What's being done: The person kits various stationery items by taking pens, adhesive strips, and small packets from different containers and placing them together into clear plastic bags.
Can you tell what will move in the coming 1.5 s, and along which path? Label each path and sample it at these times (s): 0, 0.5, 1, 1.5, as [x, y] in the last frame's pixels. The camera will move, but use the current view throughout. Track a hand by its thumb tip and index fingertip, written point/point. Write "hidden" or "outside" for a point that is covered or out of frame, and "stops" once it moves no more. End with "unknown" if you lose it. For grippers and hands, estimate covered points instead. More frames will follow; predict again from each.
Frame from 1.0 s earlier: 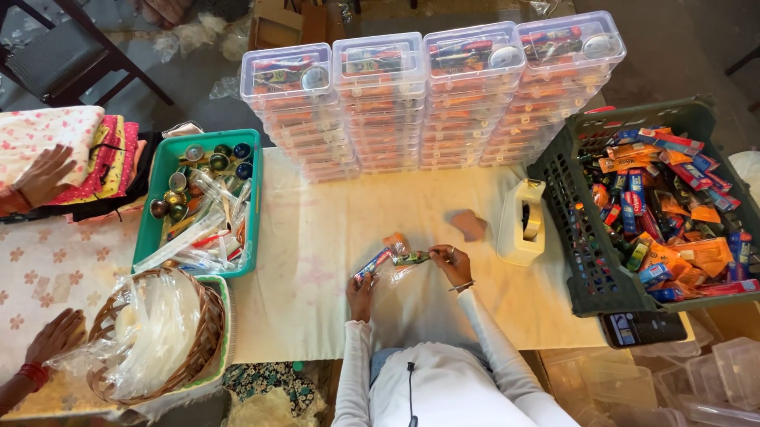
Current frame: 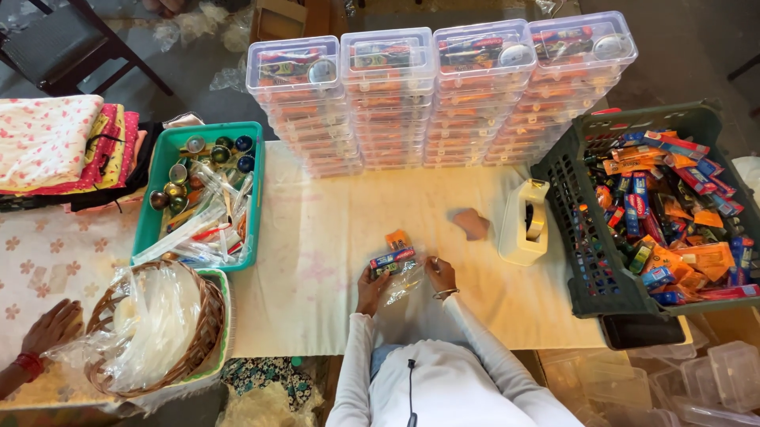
clear plastic bag with blue and red packet: [397, 268] [382, 259] stops
small orange packet: [398, 241] [398, 241] [439, 237] [419, 251]
left hand: [386, 270]/[382, 261] [369, 268]/[367, 262] stops
right hand: [425, 260]/[424, 260] [412, 259]/[420, 254] [442, 242]/[448, 240] [438, 240]/[436, 240]

